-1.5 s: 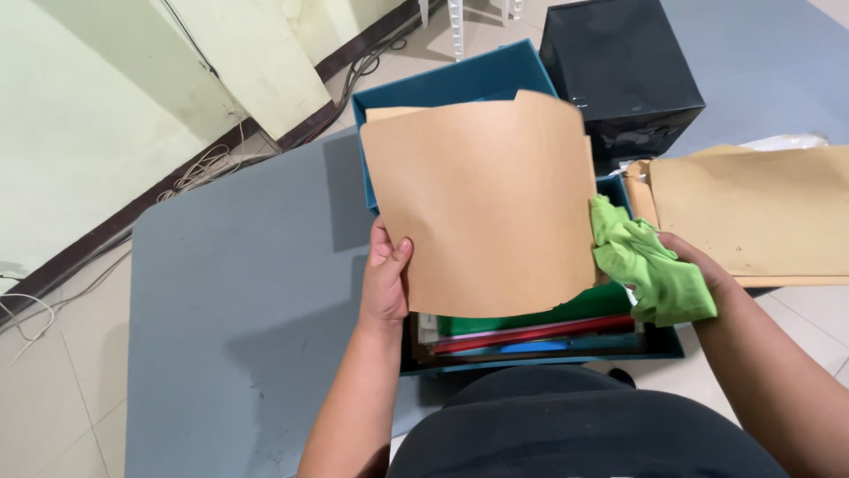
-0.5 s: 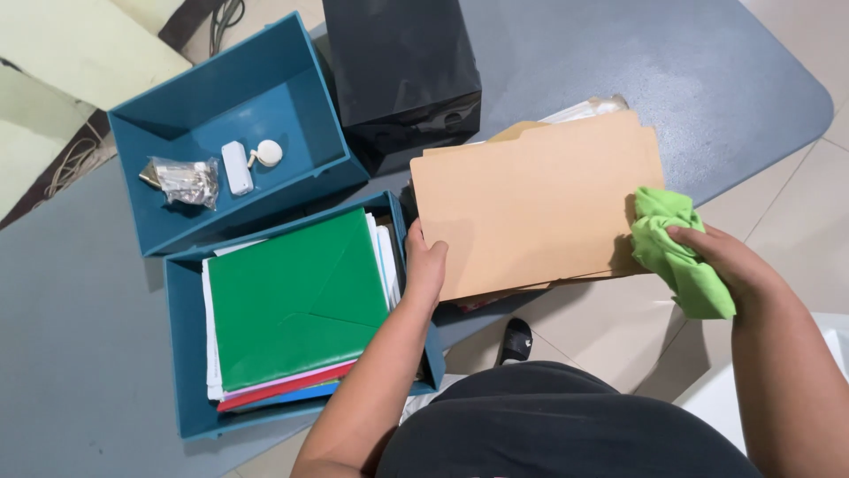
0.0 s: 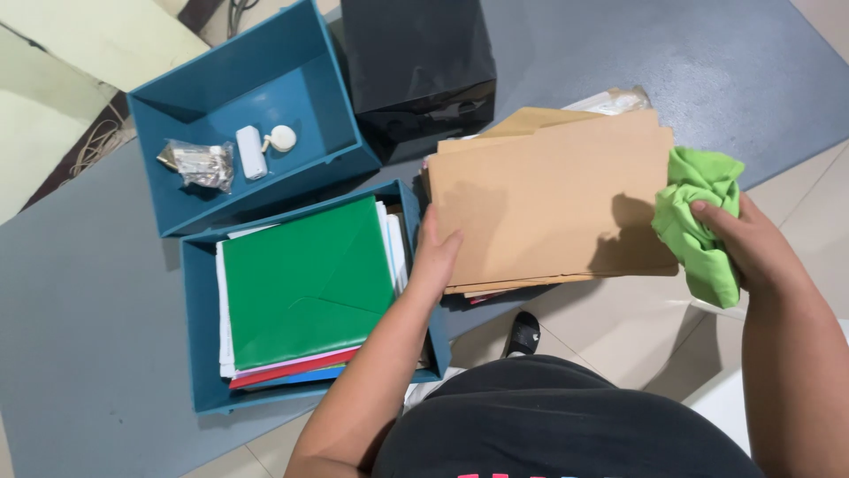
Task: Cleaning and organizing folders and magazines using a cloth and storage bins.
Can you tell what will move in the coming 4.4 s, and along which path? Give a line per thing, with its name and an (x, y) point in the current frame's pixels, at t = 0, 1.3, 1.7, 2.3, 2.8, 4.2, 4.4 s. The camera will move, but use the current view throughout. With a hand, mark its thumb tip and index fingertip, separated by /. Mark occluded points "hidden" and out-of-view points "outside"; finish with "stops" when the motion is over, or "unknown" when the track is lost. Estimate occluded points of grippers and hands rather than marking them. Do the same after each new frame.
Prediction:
tan manila folder: (550, 202) (440, 248) stops
lime green cloth: (698, 223) (309, 276) (336, 252) (305, 253) (358, 250) (413, 283) (364, 278)
green plastic envelope: (308, 283) (315, 288) (321, 285) (333, 288) (322, 291) (300, 320) (308, 316)
left hand: (461, 233)/(437, 201) (254, 323)/(232, 293) (256, 320)/(238, 291) (250, 313)/(246, 301) (241, 317)/(237, 309) (184, 307)/(215, 283) (220, 321)/(228, 292)
right hand: (693, 207)/(689, 188) (299, 299)/(297, 271) (312, 261)/(305, 237) (302, 257)/(292, 228) (352, 258)/(348, 224) (404, 256)/(419, 226) (348, 259)/(372, 224)

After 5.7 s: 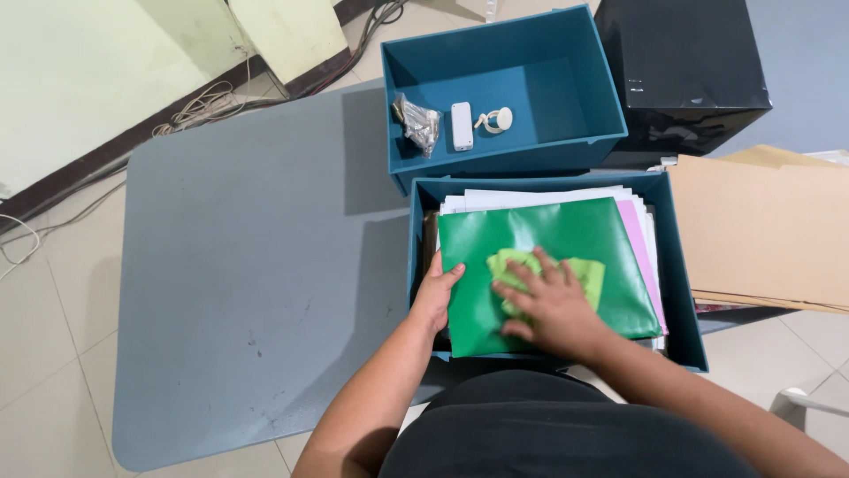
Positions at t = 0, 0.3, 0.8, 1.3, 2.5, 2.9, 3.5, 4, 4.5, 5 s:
lime green cloth: (541, 276) (603, 240) (571, 229) (569, 219) (622, 239) (659, 288) (741, 262) outside outside outside
green plastic envelope: (547, 272) (540, 276) (535, 276) (535, 274) (542, 270) (529, 263) (604, 164) outside (767, 239) (769, 233)
left hand: (464, 265)/(459, 242) (464, 263)/(460, 240) (448, 256)/(454, 240) (443, 253)/(451, 244) (456, 259)/(457, 241) (455, 265)/(451, 239) (592, 199)/(563, 154) outside (693, 252)/(664, 224) (848, 253)/(847, 267)
right hand: (510, 321)/(491, 276) (564, 261)/(555, 226) (553, 241)/(551, 207) (548, 230)/(538, 209) (617, 228)/(613, 202) (657, 267)/(656, 237) (745, 245)/(751, 202) outside outside outside

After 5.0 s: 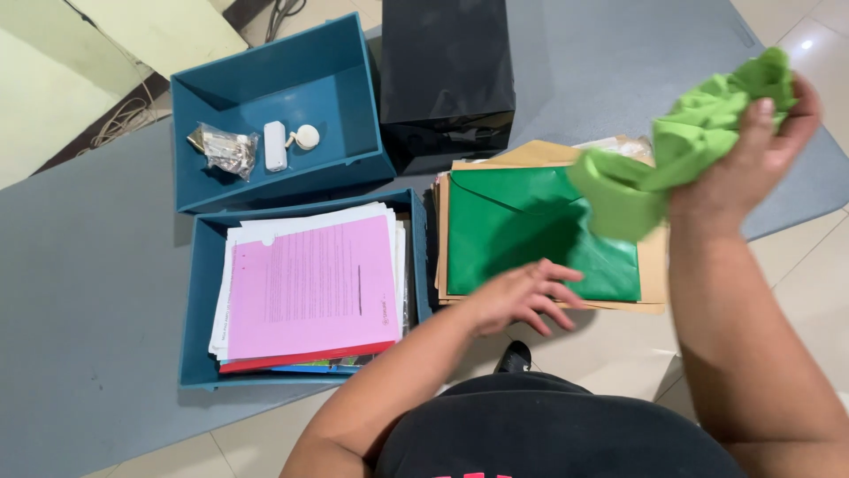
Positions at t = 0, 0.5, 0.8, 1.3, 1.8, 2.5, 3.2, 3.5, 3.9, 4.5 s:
lime green cloth: (683, 143) (421, 282) (286, 282) (277, 314) (240, 330) (332, 277) (331, 276) (334, 276) (315, 292) (294, 298)
pink folder with red spine and papers: (313, 289) (313, 289) (313, 289) (313, 289) (313, 289) (313, 289) (320, 288) (332, 284) (317, 282) (302, 290)
left hand: (544, 263)/(571, 270) (422, 325)/(406, 255) (282, 272)/(265, 272) (248, 274)/(270, 289) (203, 278)/(254, 252) (233, 296)/(238, 286) (253, 291)/(241, 271) (268, 296)/(284, 290) (253, 290)/(259, 275) (236, 310)/(220, 281)
right hand: (762, 102)/(786, 85) (433, 249)/(411, 263) (311, 257)/(304, 251) (281, 282)/(285, 288) (226, 365)/(211, 302) (323, 306)/(326, 269) (327, 295)/(328, 266) (329, 294)/(330, 267) (312, 309)/(311, 277) (292, 314)/(285, 285)

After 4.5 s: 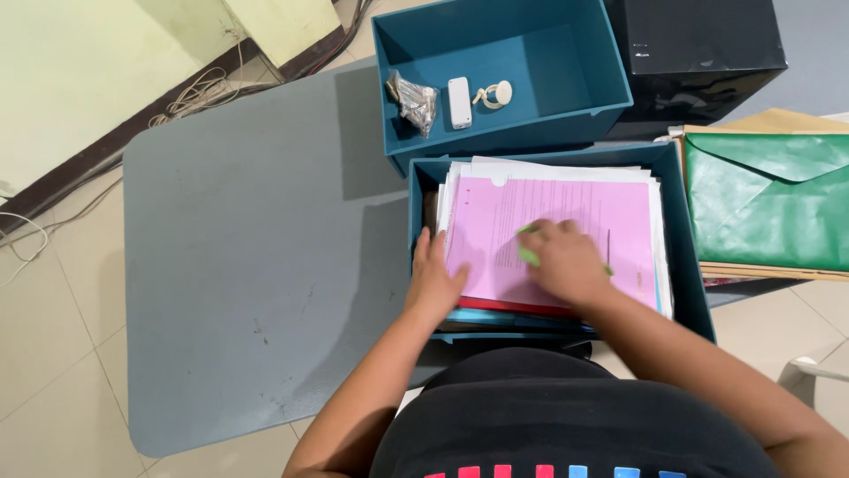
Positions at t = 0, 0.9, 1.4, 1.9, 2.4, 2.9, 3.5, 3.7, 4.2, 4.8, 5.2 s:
lime green cloth: (533, 250) (591, 278) (652, 247) (780, 222) (525, 276) (502, 245) (543, 165) (606, 169) (747, 261) outside outside
pink folder with red spine and papers: (550, 240) (556, 242) (558, 230) (555, 182) (537, 229) (542, 233) (542, 237) (538, 231) (607, 204) (823, 205) (771, 210)
left hand: (464, 260)/(439, 229) (498, 309)/(513, 285) (523, 276)/(548, 255) (495, 214)/(493, 201) (489, 248)/(486, 233) (490, 249)/(488, 235) (488, 250)/(481, 240) (489, 250)/(484, 235) (548, 218)/(547, 206) (805, 194)/(787, 182) (834, 235)/(800, 191)
right hand: (530, 267)/(522, 236) (587, 292)/(579, 264) (645, 253)/(644, 226) (809, 213)/(827, 185) (527, 305)/(501, 270) (500, 251)/(488, 229) (544, 178)/(531, 154) (604, 181)/(602, 151) (767, 237)/(708, 200) outside outside

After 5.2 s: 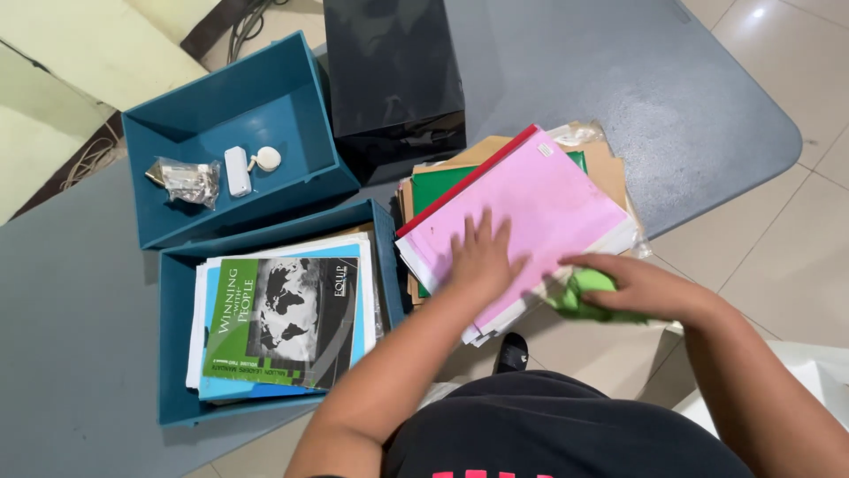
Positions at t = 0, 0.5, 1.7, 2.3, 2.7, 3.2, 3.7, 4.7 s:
lime green cloth: (588, 293) (556, 318) (615, 215) (613, 197) (558, 249) (443, 243) (260, 299) (245, 374)
green plastic envelope: (438, 189) (438, 189) (483, 158) (483, 139) hidden hidden hidden hidden
pink folder with red spine and papers: (515, 228) (505, 230) (508, 242) (523, 215) (528, 204) stops
green and black magazine: (280, 321) (280, 321) (280, 321) (280, 321) (280, 321) (280, 321) (280, 321) (325, 304)
left hand: (528, 258)/(506, 217) (496, 266)/(488, 233) (479, 298)/(507, 274) (499, 271)/(524, 249) (517, 292)/(520, 241) (432, 282)/(417, 232) (238, 310)/(240, 286) (224, 317)/(226, 305)
right hand: (581, 299)/(559, 261) (565, 335)/(542, 294) (608, 197)/(602, 183) (614, 189)/(617, 167) (558, 249)/(556, 222) (437, 236)/(448, 211) (267, 321)/(246, 276) (258, 387)/(242, 372)

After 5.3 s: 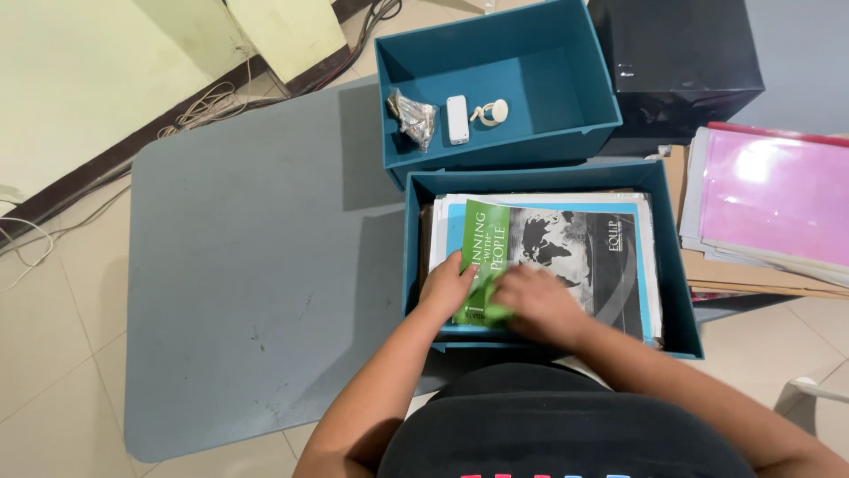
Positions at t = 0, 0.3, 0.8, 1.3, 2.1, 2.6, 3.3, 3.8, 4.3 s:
lime green cloth: (497, 303) (559, 216) (602, 212) (629, 262) (692, 263) (548, 253) (562, 210) (617, 216) (614, 257)
green and black magazine: (550, 270) (542, 271) (542, 273) (544, 271) (565, 260) (569, 263) (563, 268) (565, 266) (559, 257)
left hand: (475, 267)/(468, 260) (472, 271)/(465, 270) (470, 270)/(462, 270) (468, 265)/(470, 258) (453, 262)/(445, 225) (493, 286)/(501, 286) (493, 288)/(498, 288) (496, 285)/(502, 284) (491, 284)/(499, 273)
right hand: (509, 320)/(494, 302) (563, 236)/(559, 209) (604, 225)/(605, 203) (624, 274)/(634, 232) (683, 268)/(677, 226) (560, 270)/(553, 250) (563, 224)/(555, 198) (618, 229)/(612, 198) (611, 265)/(647, 208)

